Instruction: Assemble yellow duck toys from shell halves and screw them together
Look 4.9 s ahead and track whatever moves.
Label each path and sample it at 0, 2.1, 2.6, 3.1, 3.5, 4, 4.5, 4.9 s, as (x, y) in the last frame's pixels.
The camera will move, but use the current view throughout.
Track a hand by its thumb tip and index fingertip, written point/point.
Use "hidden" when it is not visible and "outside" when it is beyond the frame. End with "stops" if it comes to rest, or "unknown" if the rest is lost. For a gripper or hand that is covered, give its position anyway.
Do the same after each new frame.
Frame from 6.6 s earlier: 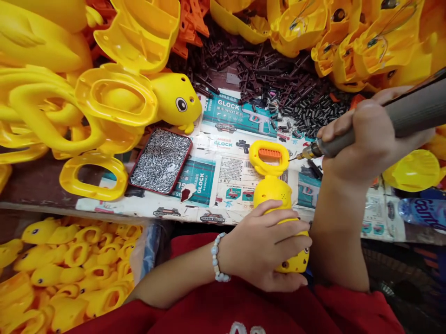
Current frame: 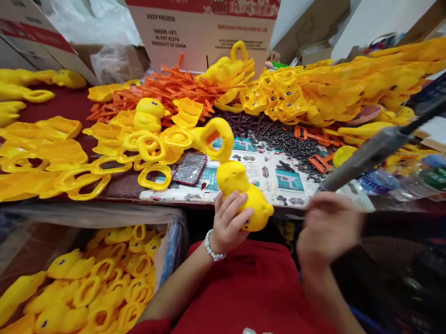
yellow duck shell half: hidden (26, 171) (123, 175) (191, 177) (233, 179) (234, 183) stops
left hand: (253, 220)/(254, 210) (29, 129)/(42, 143) unknown

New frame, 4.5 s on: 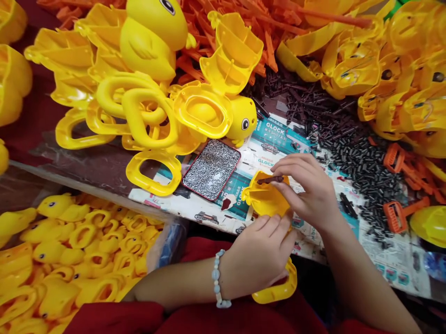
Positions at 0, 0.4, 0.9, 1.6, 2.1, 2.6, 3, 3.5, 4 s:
dark brown plastic rod: hidden hidden hidden (311, 160) (289, 180) (285, 182) (283, 182) (272, 181) (291, 183)
right hand: (275, 179)/(275, 178) (280, 177)/(278, 177) (276, 178)/(272, 178) (320, 149)/(315, 147) (294, 182)/(291, 181) (286, 181)/(288, 184) (283, 183)/(287, 183) (270, 181)/(273, 178) (295, 184)/(292, 184)

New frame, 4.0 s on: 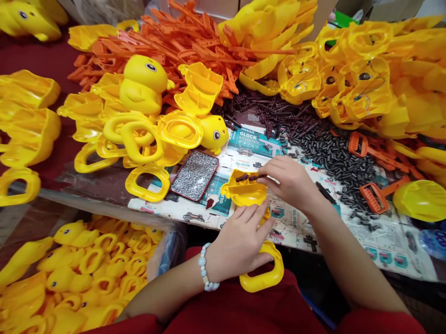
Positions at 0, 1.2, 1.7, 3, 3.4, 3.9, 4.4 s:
yellow duck shell half: (251, 204) (254, 220) (254, 220) (258, 221) (261, 227) (260, 252) (273, 228)
orange plastic lever with handle: hidden (268, 194) (274, 265) (261, 226) (263, 233) (262, 259) (278, 240)
left hand: (271, 258)/(273, 221) (280, 269)/(265, 254) (268, 217)/(271, 179) (256, 186)/(255, 178) (261, 190)/(260, 188) (267, 220)/(262, 211) (265, 189)/(260, 186)
right hand: (258, 175)/(259, 177) (341, 214)/(300, 168) (272, 281)/(278, 286) (264, 236)/(259, 221) (267, 243)/(270, 255) (268, 275)/(270, 277) (296, 158)/(297, 158)

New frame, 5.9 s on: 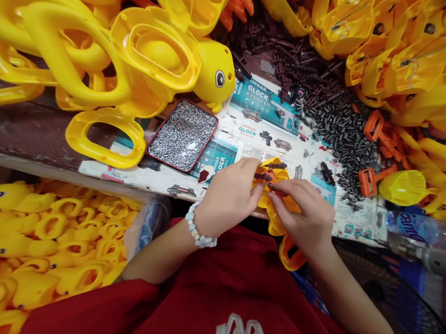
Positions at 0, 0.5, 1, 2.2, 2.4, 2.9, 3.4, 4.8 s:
yellow duck shell half: (279, 209) (279, 209) (277, 196) (279, 158) (273, 158) (276, 166) (271, 168) (355, 30)
orange plastic lever with handle: hidden hidden (281, 203) (268, 177) hidden hidden hidden hidden
small black pin: (270, 185) (267, 178) (271, 173) hidden hidden hidden hidden hidden
yellow duck shell half with eye: hidden hidden hidden hidden (303, 194) (299, 191) (295, 191) (278, 205)
left hand: (260, 181)/(262, 168) (259, 184)/(257, 174) (256, 186)/(260, 173) (215, 197)/(236, 172) (237, 222)/(257, 189) (238, 224)/(264, 199) (230, 221)/(257, 200) unknown
right hand: (277, 191)/(273, 190) (275, 177)/(275, 180) (272, 187)/(283, 168) unknown

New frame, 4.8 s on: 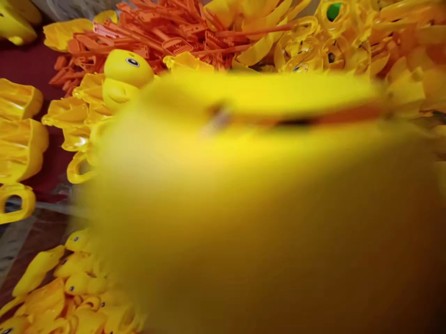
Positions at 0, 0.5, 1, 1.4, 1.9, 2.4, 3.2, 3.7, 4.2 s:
yellow duck shell half: (279, 97) (250, 296) (266, 177) hidden hidden hidden hidden hidden hidden
orange plastic lever with handle: hidden (233, 316) (317, 223) (315, 219) (310, 215) (306, 216) (300, 208) (301, 213) (304, 216)
yellow duck shell half with eye: (265, 223) (158, 283) (279, 209) (269, 213) (267, 217) (263, 219) (264, 222) (264, 223) (265, 226)
right hand: (258, 228)/(254, 216) (262, 250)/(257, 224) (321, 182)/(317, 199) (245, 233)/(256, 187) (245, 233)/(254, 194) (245, 236)/(253, 196) (249, 243)/(253, 202) (248, 240)/(251, 202) (250, 245)/(252, 204)

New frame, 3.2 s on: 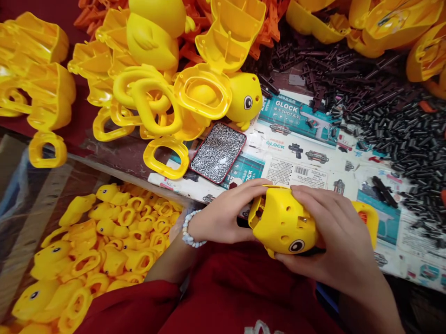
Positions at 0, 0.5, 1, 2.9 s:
orange plastic lever with handle: (362, 219) (363, 225) (367, 230) (438, 223)
yellow duck shell half with eye: (301, 223) (299, 223) (300, 227) (336, 209)
left hand: (267, 242)/(279, 193) (266, 244)/(273, 180) (269, 245)/(277, 183) (279, 191)/(273, 167)
right hand: (278, 241)/(290, 196) (276, 237)/(287, 195) (279, 244)/(287, 198) (424, 276)/(372, 247)

